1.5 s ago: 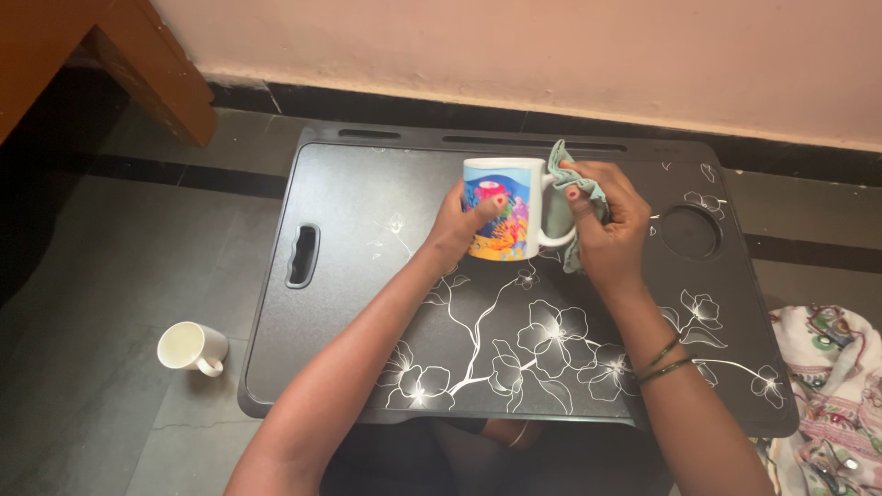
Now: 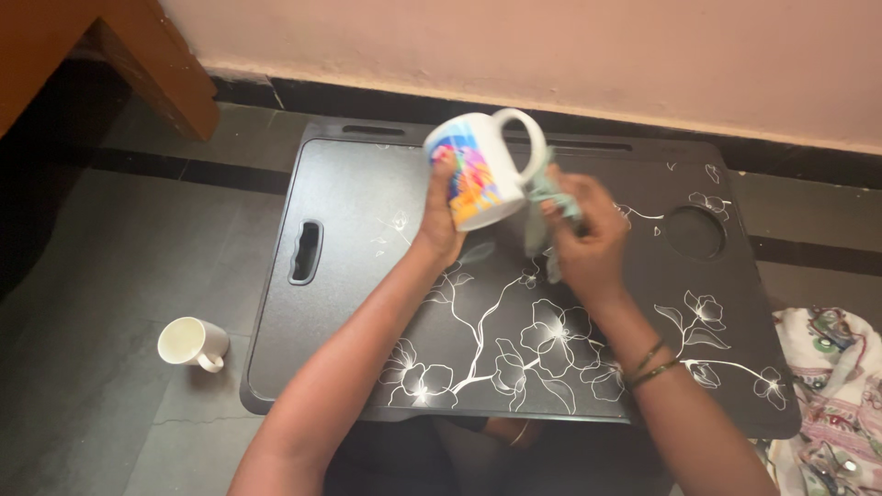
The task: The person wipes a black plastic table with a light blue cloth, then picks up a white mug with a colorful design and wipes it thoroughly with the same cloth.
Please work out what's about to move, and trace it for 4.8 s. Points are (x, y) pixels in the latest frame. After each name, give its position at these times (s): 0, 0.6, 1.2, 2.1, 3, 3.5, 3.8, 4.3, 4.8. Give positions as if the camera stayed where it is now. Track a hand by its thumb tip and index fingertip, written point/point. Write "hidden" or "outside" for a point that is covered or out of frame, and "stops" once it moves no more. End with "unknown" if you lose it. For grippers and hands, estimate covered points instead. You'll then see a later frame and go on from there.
white mug with colorful design: (475, 171) (486, 174) (512, 204) (484, 177) (498, 182) (507, 178) (492, 167) (518, 195) (538, 199)
light blue cloth: (547, 209) (547, 224) (581, 196) (571, 202) (546, 202) (544, 235) (535, 242) (569, 180) hidden
left hand: (443, 161)/(475, 153) (466, 165)/(483, 160) (509, 195)/(506, 182) (474, 176)/(472, 168) (521, 212)/(476, 152) (531, 222)/(477, 147) (504, 202)/(458, 130) (529, 236)/(513, 157) (523, 240)/(547, 182)
right hand: (541, 205)/(543, 177) (543, 198)/(554, 166) (588, 176)/(596, 151) (573, 189)/(571, 157) (551, 205)/(551, 167) (548, 200)/(543, 176) (540, 213)/(534, 183) (563, 215)/(576, 204) (535, 239)/(526, 231)

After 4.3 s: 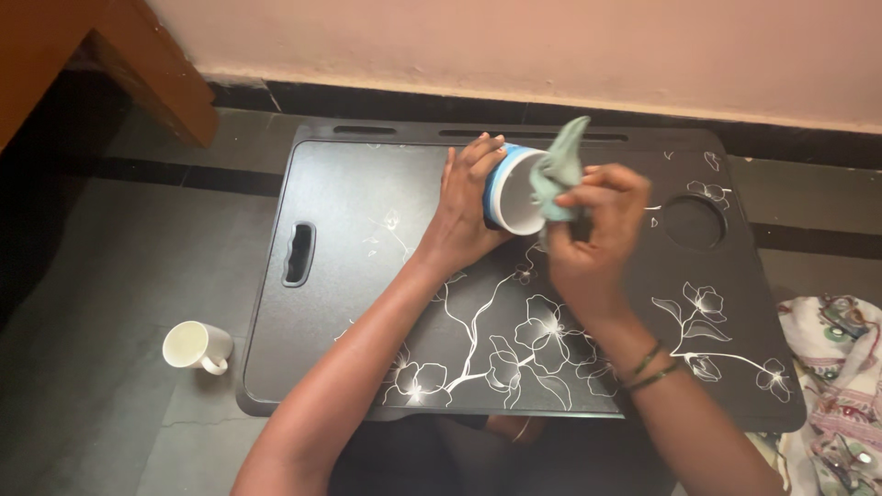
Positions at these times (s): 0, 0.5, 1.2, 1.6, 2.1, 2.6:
white mug with colorful design: (510, 189) (531, 192) (517, 187) (521, 182) stops
light blue cloth: (558, 172) hidden hidden hidden (516, 172) hidden
left hand: (524, 230)/(502, 150) (518, 234)/(538, 174) (519, 232)/(524, 161) (522, 228)/(511, 145) (525, 211)/(491, 133) (512, 198)/(495, 138)
right hand: (553, 208)/(566, 196) (530, 233)/(522, 225) (527, 231)/(522, 221) (523, 190)/(515, 179) (487, 216)/(505, 212) (460, 212)/(494, 185)

